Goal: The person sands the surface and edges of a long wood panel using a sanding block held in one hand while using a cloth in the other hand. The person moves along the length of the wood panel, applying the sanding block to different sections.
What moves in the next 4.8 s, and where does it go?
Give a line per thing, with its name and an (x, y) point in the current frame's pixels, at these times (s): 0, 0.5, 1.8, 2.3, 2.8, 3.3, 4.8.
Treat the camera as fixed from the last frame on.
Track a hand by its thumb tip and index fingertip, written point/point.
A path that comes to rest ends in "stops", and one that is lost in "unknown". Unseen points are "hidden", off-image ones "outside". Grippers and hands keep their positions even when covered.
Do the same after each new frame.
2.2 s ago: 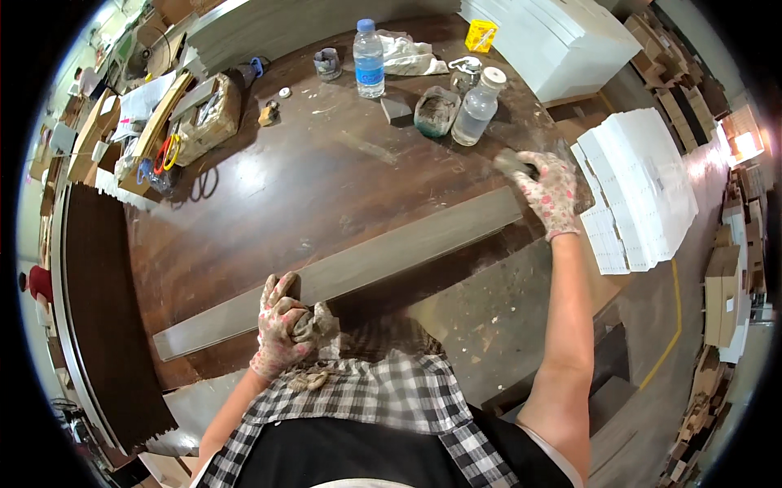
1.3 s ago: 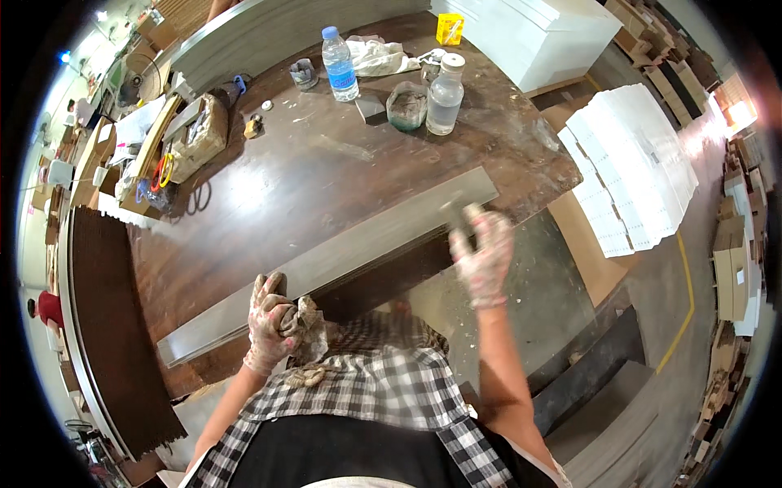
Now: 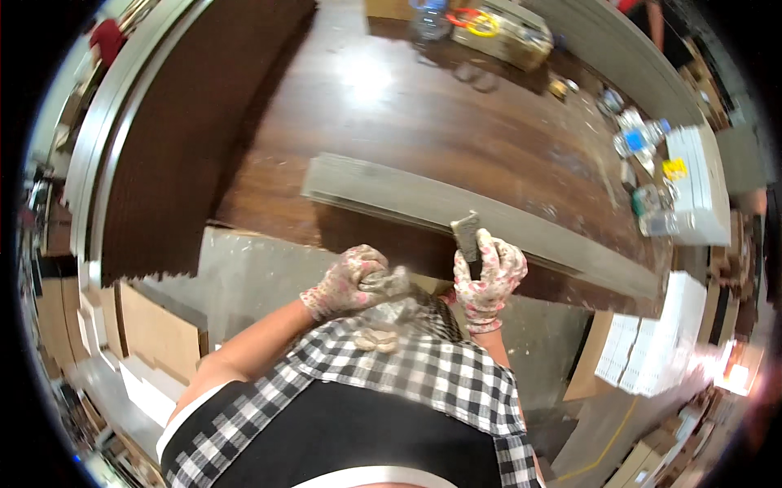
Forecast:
dark grey sanding block: (467, 237) (315, 205) (491, 228) (555, 258) (671, 301) (631, 239) (640, 246)
stained white cloth: (386, 290) (348, 296) (436, 289) (519, 296) (560, 276) (608, 252) (616, 265)
long grey wood panel: (495, 222) (495, 222) (495, 222) (495, 222) (495, 222) (495, 222) (524, 239)
left hand: (383, 298)/(382, 276) (352, 285)/(352, 268) (434, 293)/(436, 273) (512, 302)/(519, 280) (564, 264)/(556, 229) (564, 246)/(572, 199) (516, 261)/(547, 213)
right hand: (459, 255)/(480, 231) (330, 223)/(321, 196) (497, 253)/(519, 238) (554, 277)/(573, 262) (663, 303)/(675, 299) (616, 254)/(637, 242) (632, 257)/(652, 246)

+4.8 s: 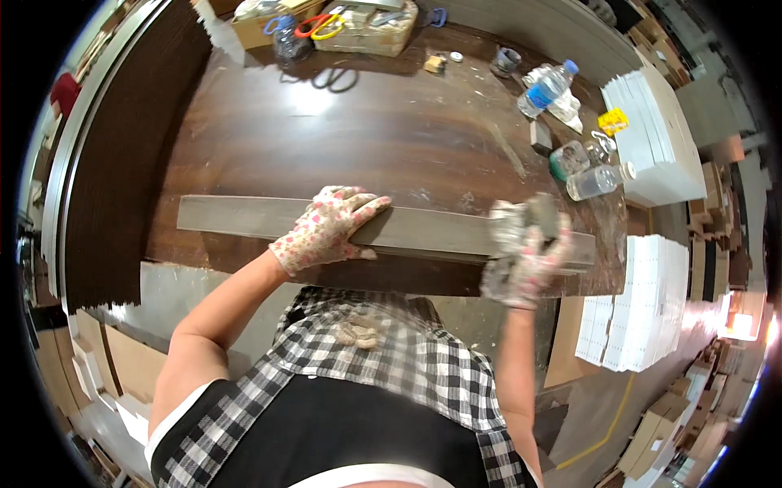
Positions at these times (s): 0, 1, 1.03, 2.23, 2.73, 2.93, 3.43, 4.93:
dark grey sanding block: (542, 217) (235, 195) (223, 192) (309, 197) (241, 201) (369, 202) (422, 209) (595, 228)
stained white cloth: (510, 244) (319, 277) (319, 276) (317, 270) (327, 284) (328, 278) (325, 275) (364, 276)
left hand: (365, 253)/(387, 200) (313, 293)/(322, 273) (314, 294)/(324, 274) (314, 301)/(321, 277) (313, 306)/(329, 284) (315, 313)/(328, 286) (307, 313)/(320, 286) (359, 260)/(365, 235)
right hand: (533, 231)/(561, 215) (247, 205)/(237, 177) (229, 202)/(220, 175) (318, 209)/(306, 175) (251, 213)/(240, 185) (372, 222)/(373, 188) (421, 225)/(430, 199) (592, 233)/(602, 223)

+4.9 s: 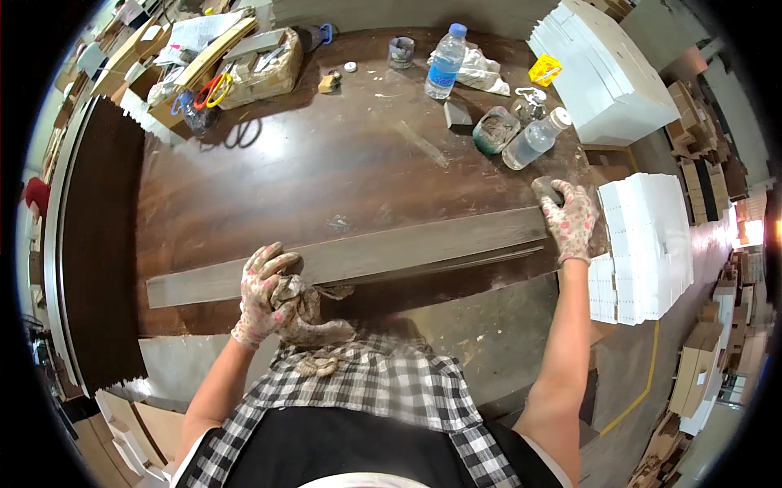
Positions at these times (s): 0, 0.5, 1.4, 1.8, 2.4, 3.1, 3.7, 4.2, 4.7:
dark grey sanding block: (547, 192) (312, 239) (549, 238) (522, 237) (338, 277) (166, 295) (320, 265) (471, 238) (440, 189)
stained white cloth: (303, 310) (303, 308) (303, 310) (305, 309) (297, 318) (226, 352) (241, 332) (301, 328) (288, 276)
left hand: (295, 296)/(293, 273) (298, 302)/(296, 279) (290, 289)/(288, 270) (291, 287)/(289, 267) (293, 315)/(289, 300) (221, 347)/(215, 336) (233, 336)/(229, 323) (288, 332)/(285, 316) (293, 283)/(278, 240)
right hand: (545, 199)/(555, 184) (317, 250)/(321, 227) (546, 255)/(559, 237) (507, 249)/(535, 234) (348, 298)/(352, 275) (179, 306)/(161, 291) (311, 281)/(311, 259) (465, 254)/(481, 233) (443, 210)/(460, 182)

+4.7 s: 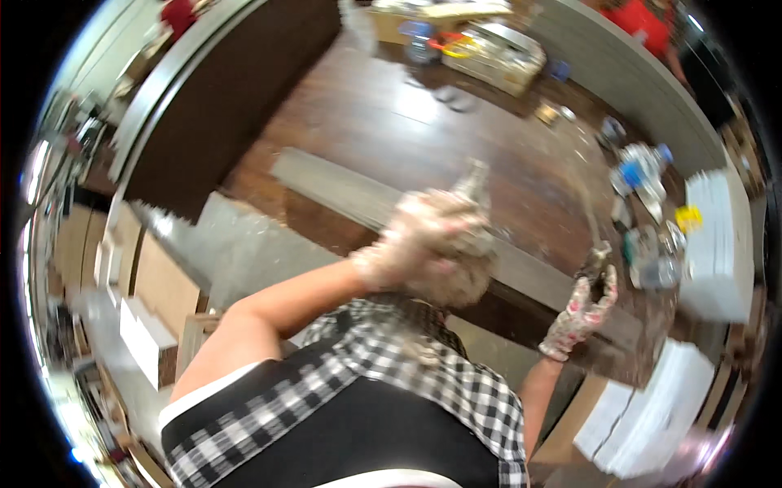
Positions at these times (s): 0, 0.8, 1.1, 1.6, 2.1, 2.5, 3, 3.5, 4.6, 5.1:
dark grey sanding block: (595, 265) (553, 229) (512, 204) (640, 311) (656, 329) (660, 340) (651, 355) (634, 313) hidden (492, 170)
stained white cloth: (455, 253) (367, 156) (473, 222) (621, 329) (637, 340) (631, 338) (617, 348) (595, 312) (511, 227) (403, 217)
long grey wood panel: (479, 244) (479, 244) (479, 244) (465, 253) (488, 252) (461, 227) (475, 225) (346, 93) (174, 85) (170, 87)
left hand: (453, 261)/(470, 218) (351, 160)/(345, 128) (411, 195)/(423, 163) (408, 209)/(412, 198) (387, 226)/(423, 195) (396, 230)/(410, 189) (395, 225)/(409, 197) (294, 141)/(275, 86) (203, 68)/(192, 60) (397, 244)/(404, 187)
right hand: (588, 282)/(610, 269) (543, 244)/(575, 226) (484, 223)/(531, 197) (632, 321)/(652, 318) (644, 327)/(662, 323) (650, 347)/(672, 349) (635, 363)/(660, 364) (623, 327)/(658, 323) (538, 206)/(564, 185) (485, 195)/(509, 167)

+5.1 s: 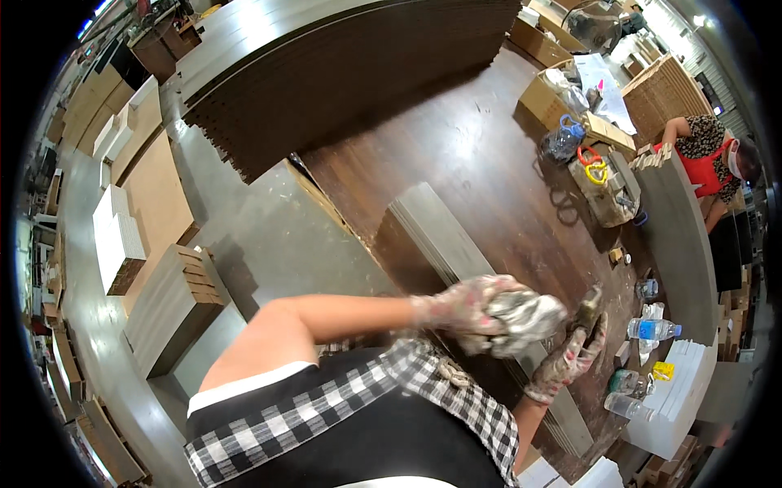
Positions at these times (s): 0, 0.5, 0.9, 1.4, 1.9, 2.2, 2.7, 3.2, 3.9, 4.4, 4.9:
dark grey sanding block: (588, 309) (488, 264) (457, 178) (482, 256) (483, 267) (544, 323) (532, 333) (548, 362) (595, 439) (580, 456) (580, 456)
stained white cloth: (519, 320) (467, 318) (468, 322) (463, 333) (450, 328) (461, 331) (486, 358) (487, 347) stops
left hand: (507, 341)/(527, 292) (454, 333)/(469, 313) (455, 336)/(466, 318) (437, 334)/(459, 321) (428, 329)/(449, 313) (424, 327)/(451, 315) (459, 358)/(483, 342) (475, 345)/(496, 329) (487, 342)/(498, 325) stops
right hand: (577, 327)/(597, 310) (486, 280)/(502, 258) (456, 190)/(465, 169) (483, 275)/(496, 250) (483, 286)/(501, 267) (534, 336)/(551, 327) (534, 351)/(551, 342) (543, 379)/(560, 370) (590, 438)/(597, 435) (573, 459)/(586, 457) (569, 454)/(582, 461)

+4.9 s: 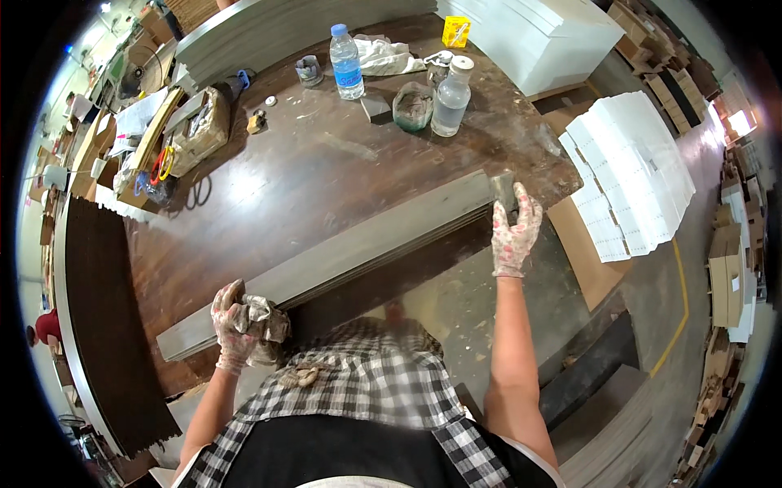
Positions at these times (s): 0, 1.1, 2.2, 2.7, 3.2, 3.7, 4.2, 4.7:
dark grey sanding block: (503, 192) (298, 291) (222, 319) (265, 298) (330, 268) (425, 209) (269, 244) (522, 145)
stained white cloth: (263, 323) (241, 346) (236, 362) (244, 361) (271, 353) (269, 299) (289, 295) (499, 189)
left hand: (261, 315)/(245, 305) (244, 354)/(229, 341) (233, 363)/(229, 355) (242, 363)/(236, 354) (267, 354)/(257, 344) (254, 301)/(252, 280) (273, 302)/(248, 262) (267, 310)/(251, 274)
right hand: (492, 209)/(513, 189) (304, 299)/(303, 279) (235, 324)/(218, 317) (275, 307)/(263, 294) (336, 282)/(335, 261) (422, 232)/(449, 187) (280, 263)/(274, 230) (515, 151)/(530, 133)

